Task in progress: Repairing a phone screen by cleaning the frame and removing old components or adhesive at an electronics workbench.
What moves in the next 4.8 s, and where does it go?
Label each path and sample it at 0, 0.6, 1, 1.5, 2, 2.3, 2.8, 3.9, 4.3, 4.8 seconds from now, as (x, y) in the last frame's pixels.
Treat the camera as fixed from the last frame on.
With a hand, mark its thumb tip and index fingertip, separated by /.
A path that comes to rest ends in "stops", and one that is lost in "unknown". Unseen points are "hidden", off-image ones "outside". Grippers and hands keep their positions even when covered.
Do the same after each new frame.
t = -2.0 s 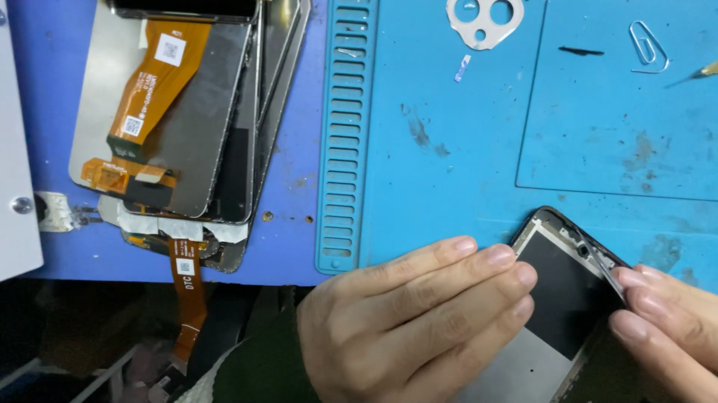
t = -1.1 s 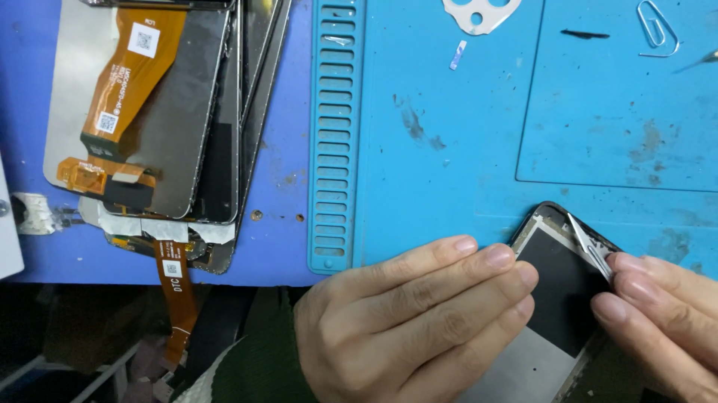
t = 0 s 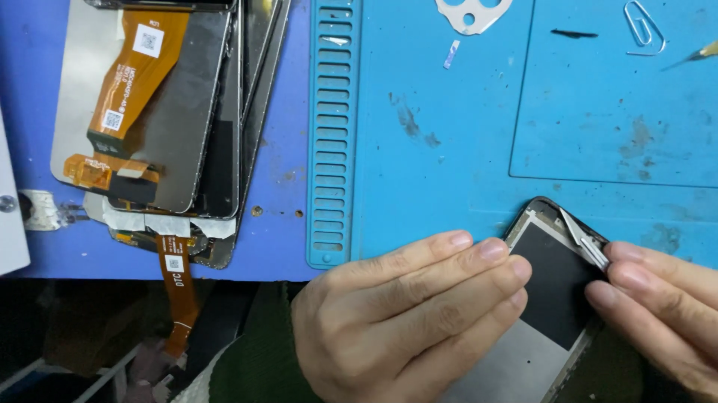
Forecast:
phone frame without screen: (516, 338) (516, 342) (517, 344) (519, 345) (524, 351) (525, 355) (519, 354) (517, 347) stops
metal scalpel: (601, 262) (583, 248) (607, 260) (613, 266) (589, 255) (593, 254) (605, 249) (617, 271) (614, 278) (612, 270)
left hand: (492, 295)/(521, 293) (491, 312)/(521, 296) (496, 299)/(524, 299) (496, 298)/(529, 300) (501, 311)/(532, 302) (500, 326)/(532, 305) (496, 319)/(527, 305) (497, 306)/(525, 304) stops
right hand: (647, 359)/(603, 289) (644, 365)/(613, 288) (636, 366)/(616, 283) (638, 366)/(615, 289) (635, 356)/(594, 284) (638, 353)/(607, 279) (639, 289)/(642, 296) (654, 309)/(621, 261) (653, 315)/(616, 264) (647, 306)/(615, 255)

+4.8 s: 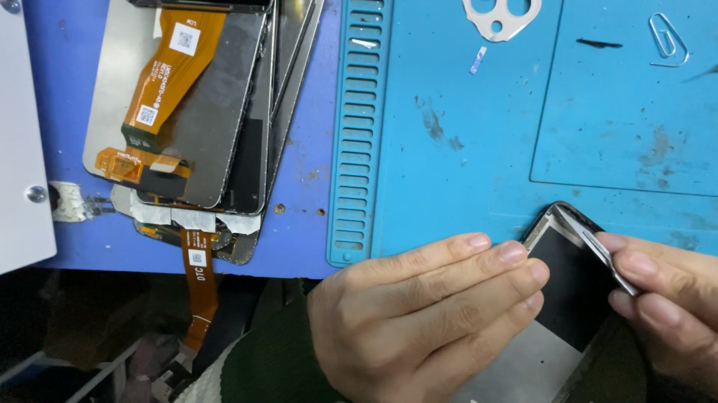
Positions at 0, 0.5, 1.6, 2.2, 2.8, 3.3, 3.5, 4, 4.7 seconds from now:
metal scalpel: (618, 275) (627, 273) (589, 251) (593, 243) (587, 247) (590, 241) (589, 243) (594, 251) (603, 265)
right hand: (652, 312)/(621, 261) (676, 300)/(630, 264) (630, 297)/(614, 251) (629, 288)/(618, 242) (630, 297)/(608, 247) (630, 289)/(612, 243) (633, 298)/(609, 245) (625, 296)/(608, 257) (593, 289)/(621, 299)

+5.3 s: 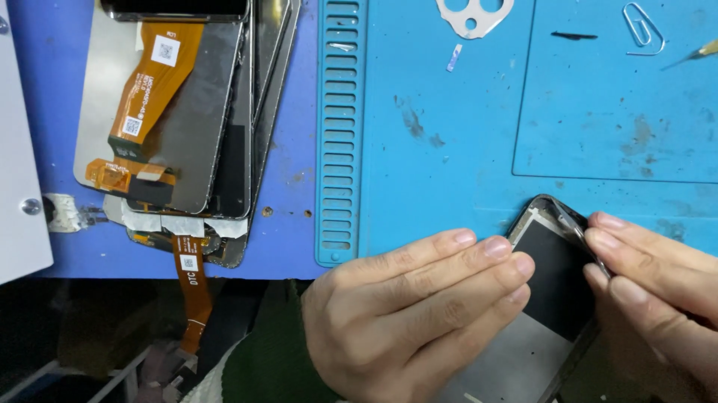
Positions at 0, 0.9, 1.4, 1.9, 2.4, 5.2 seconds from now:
right hand: (622, 305)/(597, 237) (600, 279)/(610, 287) (603, 321)/(590, 248) (614, 305)/(586, 240) (590, 307)/(596, 258) unknown

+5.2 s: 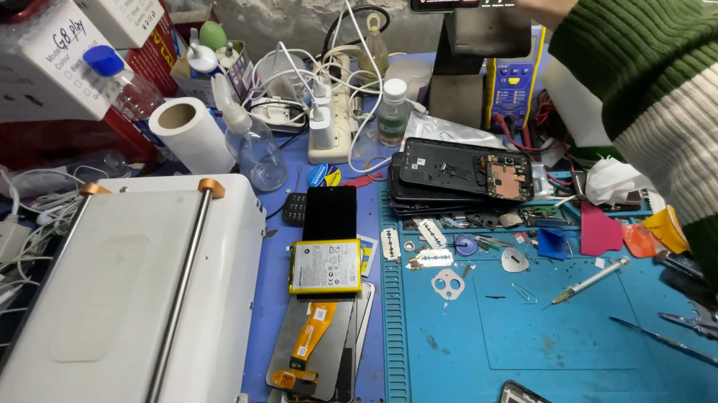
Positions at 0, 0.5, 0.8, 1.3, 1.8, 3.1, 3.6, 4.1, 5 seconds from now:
metal scalpel: hidden hidden hidden hidden (684, 385) (663, 371) stops

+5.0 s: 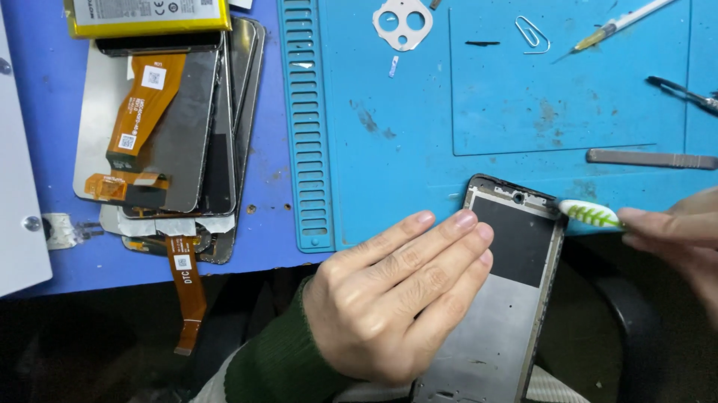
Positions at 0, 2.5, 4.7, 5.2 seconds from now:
phone frame without screen: (490, 302) (514, 307) (560, 351) (413, 325)
white and green toothbrush: (634, 225) (633, 206) (702, 126) (696, 150)
left hand: (468, 277)/(490, 264) (477, 282)/(500, 260) (528, 372)/(547, 349) outside/(368, 322)
right hand: (646, 238)/(621, 210) (556, 184)/(532, 185) (667, 140)/(666, 117) (623, 196)/(628, 158)

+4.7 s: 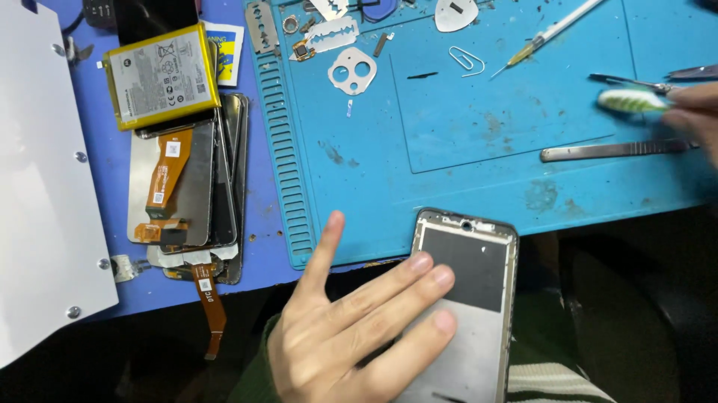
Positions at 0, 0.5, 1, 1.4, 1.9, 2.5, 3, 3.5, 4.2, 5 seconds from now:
phone frame without screen: (454, 328) (352, 318) (465, 271) (463, 268) (439, 244) (418, 237) (418, 245) (413, 245) stops
metal scalpel: (628, 149) (628, 149) (611, 155) (655, 152) (631, 178) (556, 205) (582, 217) (602, 208) (599, 216) (606, 214)
white and green toothbrush: (675, 105) (656, 132) stops
left hand: (425, 347)/(446, 328) (312, 386)/(312, 317) (403, 284)/(436, 249) (464, 328)/(433, 246) (419, 263)/(446, 245) (404, 248)/(431, 242) (406, 255)/(432, 248) (396, 257)/(427, 248) (410, 250)/(426, 241) (396, 255)/(424, 246)
right hand: (669, 120)/(662, 97) (628, 185)/(622, 146) (648, 174)/(619, 128) (677, 157)/(664, 140) (649, 175)/(643, 167) (650, 239)/(623, 223) (677, 263)/(624, 226) (697, 248)/(650, 220) (695, 255)/(647, 219) (684, 242)/(637, 202)

